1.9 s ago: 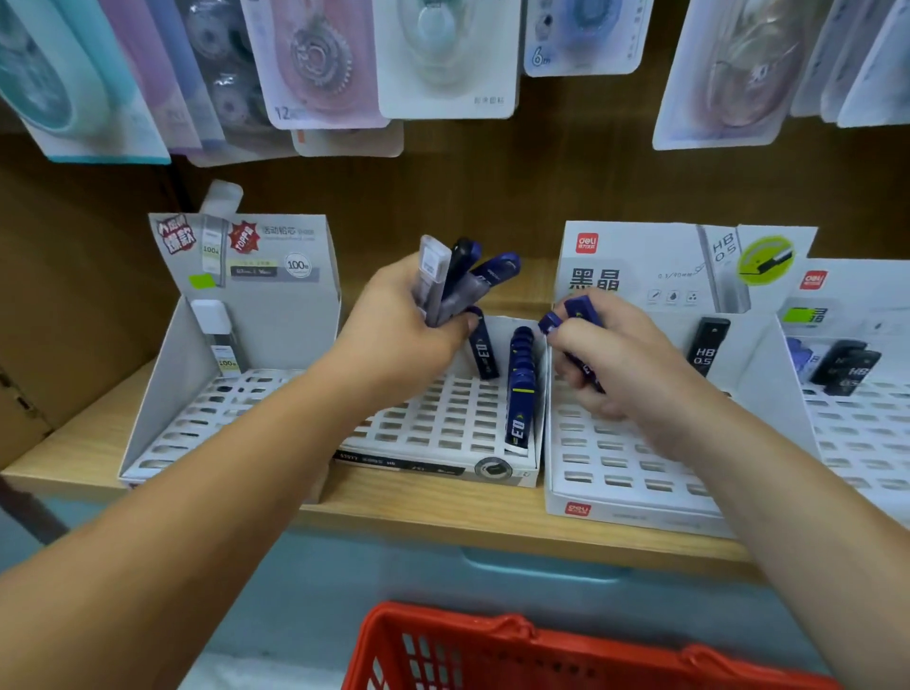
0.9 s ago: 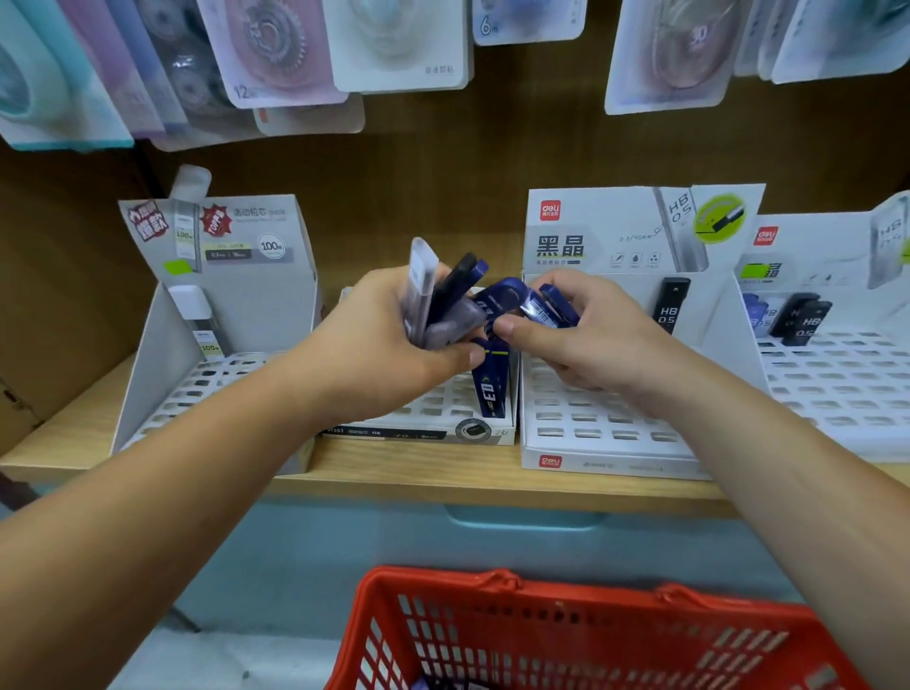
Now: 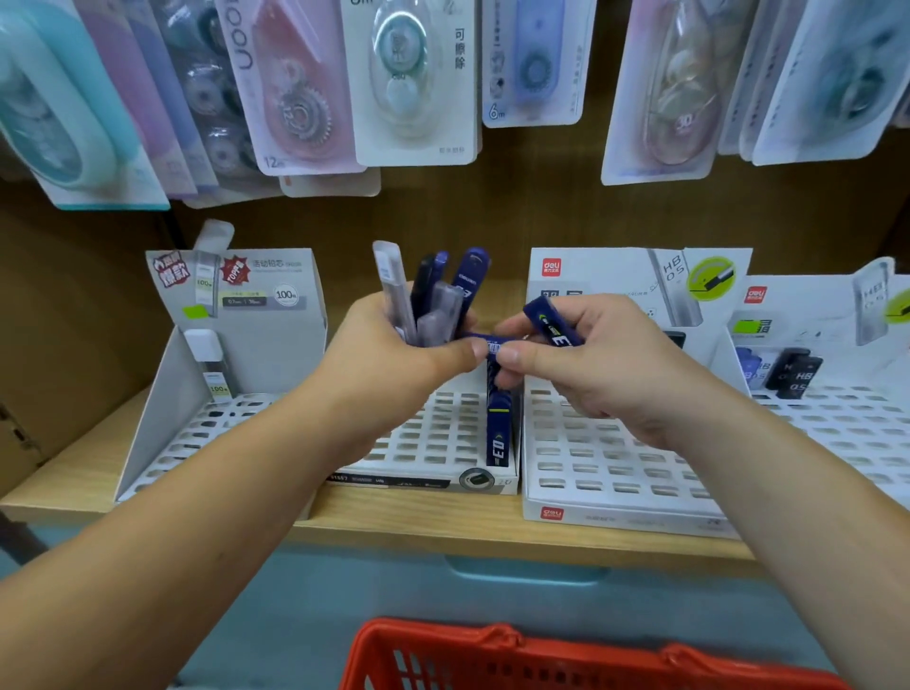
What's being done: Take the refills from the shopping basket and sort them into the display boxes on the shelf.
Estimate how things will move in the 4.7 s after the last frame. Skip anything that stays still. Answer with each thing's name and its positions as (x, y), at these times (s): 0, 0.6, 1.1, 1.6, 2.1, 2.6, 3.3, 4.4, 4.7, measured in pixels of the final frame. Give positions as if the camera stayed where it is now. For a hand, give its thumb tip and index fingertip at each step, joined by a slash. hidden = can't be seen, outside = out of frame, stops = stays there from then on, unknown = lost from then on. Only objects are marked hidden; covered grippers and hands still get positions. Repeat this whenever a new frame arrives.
bunch of assorted lead refill cases: (427, 299) (394, 320) (394, 348) (392, 353) (392, 352) (380, 334) (414, 298) (384, 326) (383, 332)
navy lead refill case: (498, 346) (466, 331) (444, 371) (426, 383) (433, 388) (428, 377) stops
navy lead refill case: (553, 326) (552, 308) (501, 324) (497, 326) (486, 331) (486, 336) (484, 340) (466, 335) (461, 374)
left hand: (484, 343)/(468, 323) (450, 347)/(433, 333) (436, 393)/(421, 378) (432, 399)/(415, 382) (430, 403)/(415, 386) (427, 381)/(413, 365) (472, 342)/(464, 317) (434, 359)/(423, 347) (433, 356)/(423, 356)
right hand: (508, 342)/(501, 331) (516, 307)/(513, 334) (460, 348)/(473, 339) (461, 352)/(469, 343) (454, 350)/(472, 351) (444, 346)/(468, 371) (454, 374)/(456, 335) (485, 304)/(487, 289) (471, 348)/(471, 339)

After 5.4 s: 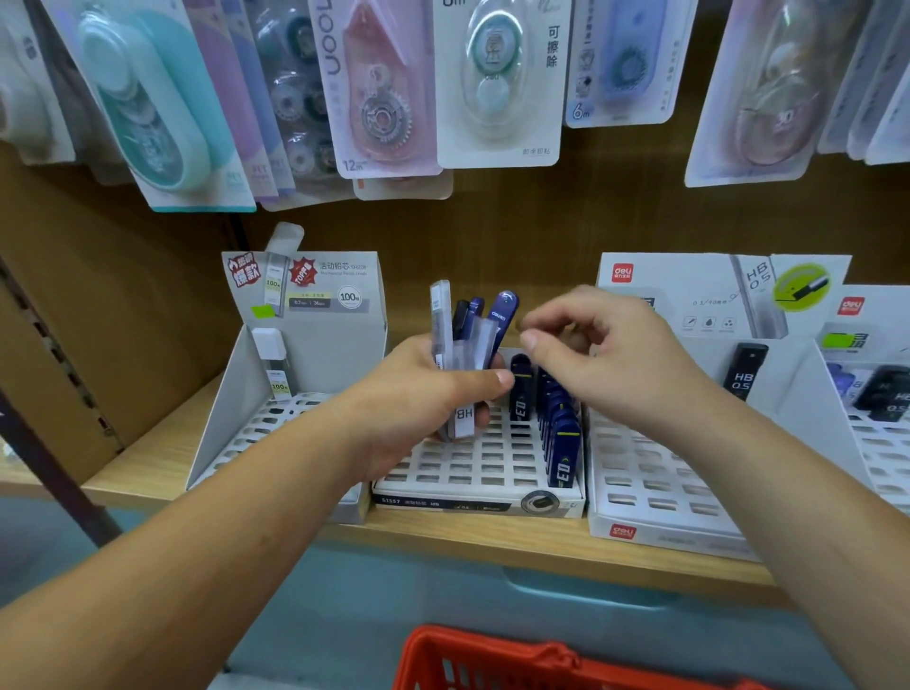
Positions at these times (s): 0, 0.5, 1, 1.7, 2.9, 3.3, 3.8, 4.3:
bunch of assorted lead refill cases: (464, 344) (436, 335) (474, 350) (459, 352) (469, 358) (449, 325) (451, 317) (429, 313)
navy lead refill case: (499, 322) (539, 361) (527, 378) (523, 399) stops
navy lead refill case: hidden hidden hidden hidden (536, 315) (519, 330) stops
navy lead refill case: hidden hidden hidden hidden (507, 372) (478, 333) (486, 325) (458, 321)
black lead refill case: hidden hidden hidden hidden (473, 336) (449, 306) (448, 296) (426, 294)
left hand: (509, 378)/(504, 374) (484, 362)/(474, 359) (517, 392)/(509, 382) (499, 391)/(490, 386) (509, 394)/(501, 393) (498, 334)/(491, 350) (497, 343)/(500, 355) (471, 331)/(467, 340)
right hand: (520, 334)/(515, 331) (532, 326)/(544, 306) (524, 328)/(521, 329) (521, 368)/(515, 359) (573, 276)/(570, 286) (548, 284)/(552, 301) (542, 295)/(538, 286) (547, 297)/(552, 286)

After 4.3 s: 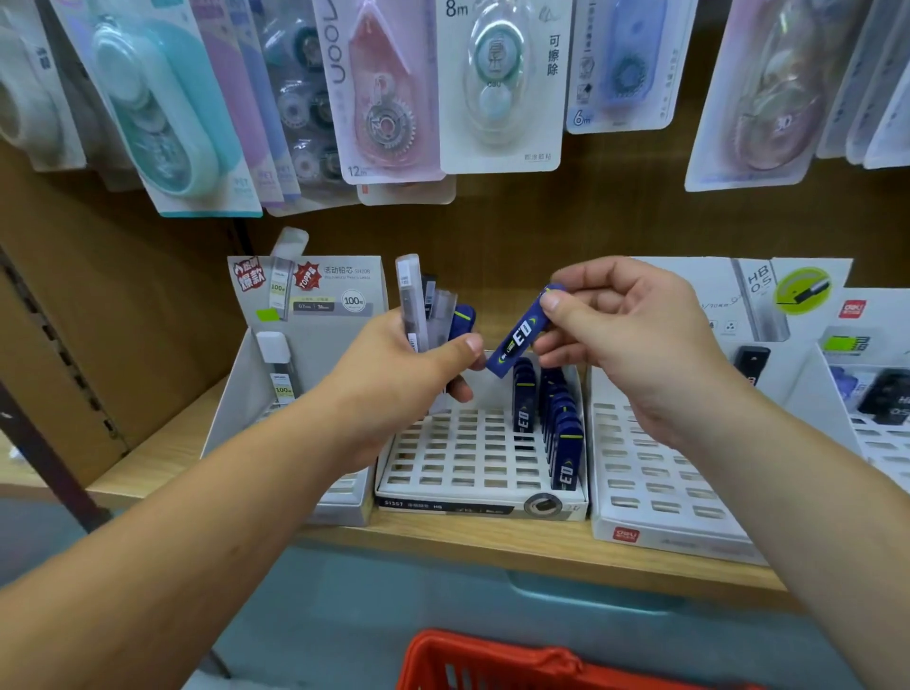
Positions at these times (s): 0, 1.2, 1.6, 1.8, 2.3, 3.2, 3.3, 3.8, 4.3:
bunch of assorted lead refill cases: (432, 316) (451, 360) (457, 364) (459, 359) (454, 354) (436, 355) (436, 355) (441, 362) (434, 355)
navy lead refill case: (522, 333) (525, 409) (526, 423) (526, 423) (526, 423) hidden hidden hidden hidden
navy lead refill case: (461, 324) (475, 374) (500, 387) (506, 391) (515, 370) (526, 420) (527, 418) stops
short clear lead refill case: hidden hidden hidden hidden hidden hidden hidden (474, 366) (516, 356)
black lead refill case: (429, 297) (448, 335) (460, 334) (462, 328) (459, 331) (438, 333) stops
left hand: (474, 334)/(470, 343) (484, 389)/(487, 384) (500, 392)/(517, 384) (500, 380)/(514, 380) (495, 377)/(508, 377) (480, 368)/(479, 369) (480, 370)/(479, 371) (482, 372)/(495, 377) (477, 367)/(494, 372)
right hand: (550, 300)/(555, 290) (521, 379)/(517, 385) (512, 363)/(503, 345) (522, 343)/(531, 350) (540, 342)/(525, 311) (510, 389)/(524, 385) (511, 394)/(525, 387) (517, 364)/(509, 354) (549, 325)/(547, 326)

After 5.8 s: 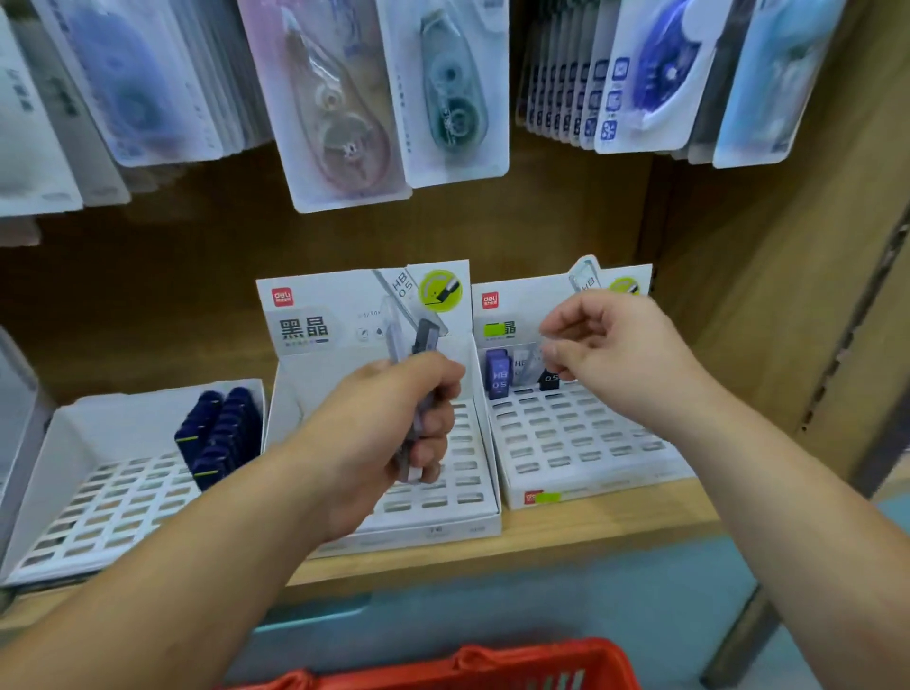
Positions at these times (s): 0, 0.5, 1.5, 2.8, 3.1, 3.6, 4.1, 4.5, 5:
bunch of assorted lead refill cases: (412, 363) (382, 370) (377, 387) (344, 368) (365, 382) (373, 392) (372, 395) (361, 390) (332, 403)
black lead refill case: (424, 343) (391, 357) (384, 372) (471, 327) (578, 337) (592, 337) (558, 373) (553, 382) (553, 382)
long clear lead refill case: hidden hidden hidden (334, 340) (360, 362) (368, 369) (366, 368) (356, 366) (354, 351)
left hand: (458, 373)/(452, 394) (433, 389)/(424, 402) (430, 405)/(413, 422) (398, 358)/(412, 375) (416, 364)/(426, 402) (424, 377)/(435, 407) (424, 381)/(433, 410) (422, 393)/(428, 407) (392, 414)/(377, 417)
right hand: (549, 348)/(545, 333) (530, 343)/(513, 340) (433, 329)/(435, 319) (492, 307)/(483, 298) (585, 321)/(573, 313) (608, 326)/(592, 315) (572, 358)/(551, 354) (541, 344)/(546, 317) (363, 299)/(354, 290)

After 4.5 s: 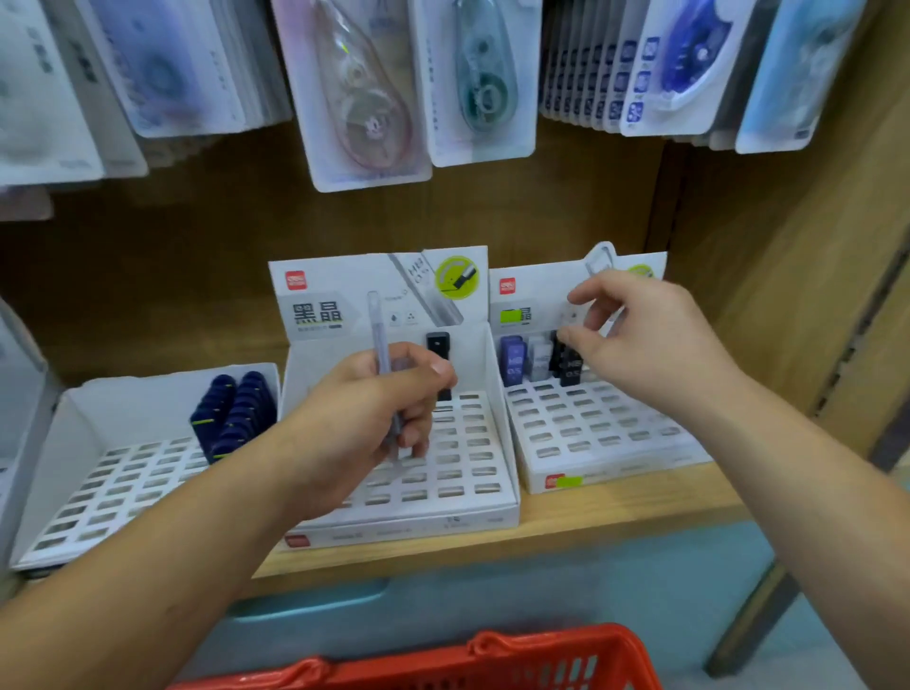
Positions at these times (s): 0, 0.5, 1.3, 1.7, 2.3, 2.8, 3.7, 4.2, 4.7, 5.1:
bunch of assorted lead refill cases: (385, 373) (357, 385) (323, 382) (319, 385) (324, 407) (359, 407) hidden hidden hidden hidden
long clear lead refill case: (381, 349) (394, 333) (415, 316) (431, 281) (472, 353) (473, 364) stops
short clear lead refill case: hidden hidden hidden hidden hidden (390, 374) (480, 339) (557, 360) (546, 366) (546, 366)
short clear lead refill case: hidden hidden hidden hidden hidden (334, 430) (420, 430) (427, 431) (418, 422) (405, 381)
left hand: (446, 377)/(453, 390) (419, 397)/(403, 400) (365, 324)/(368, 341) (357, 316)/(384, 321) (343, 333)/(355, 371) (370, 327)/(415, 356) (469, 342)/(475, 346) (434, 414)/(482, 355) (430, 405)/(450, 338) (417, 365)/(431, 315)
right hand: (561, 330)/(566, 304) (390, 280)/(381, 271) (457, 326)/(442, 293) (457, 272)/(460, 261) (468, 322)/(454, 316) (464, 335)/(448, 320) (501, 320)/(496, 320) (570, 343)/(575, 325) (555, 344)/(536, 336) (416, 405)/(419, 379)

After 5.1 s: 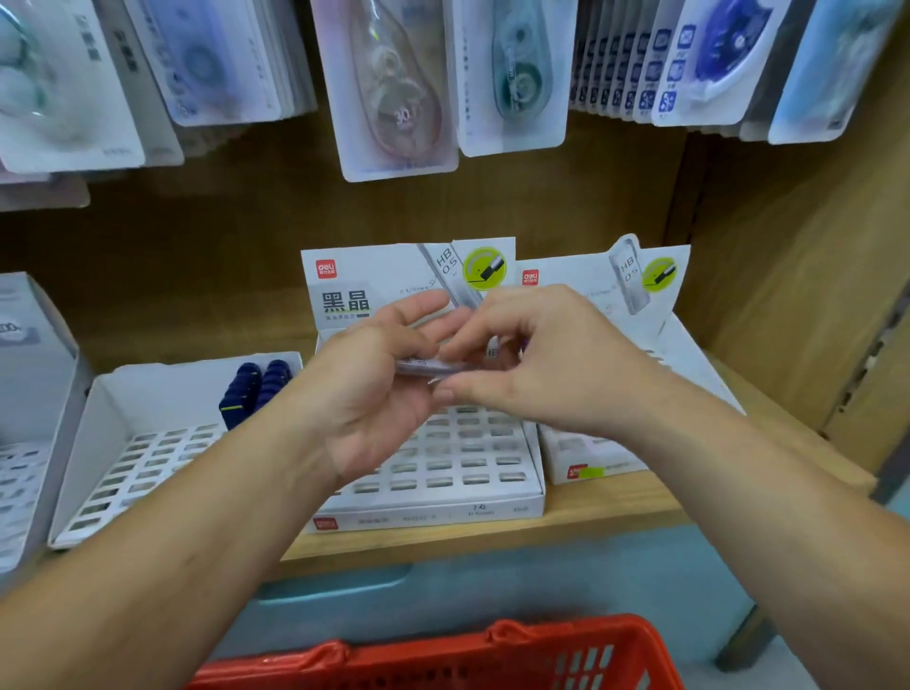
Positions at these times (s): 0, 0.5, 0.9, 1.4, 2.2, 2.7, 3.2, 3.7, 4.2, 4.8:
short clear lead refill case: (432, 368) (462, 340) (573, 295) (571, 362) (561, 385) stops
left hand: (439, 354)/(452, 305) (441, 322)/(420, 313) (520, 281)/(508, 281) (554, 400)/(544, 352) (511, 667)/(490, 680) outside outside outside outside outside
right hand: (441, 393)/(443, 367) (461, 371)/(468, 338) (589, 314)/(577, 266) (577, 347)/(573, 331) outside outside outside outside outside outside

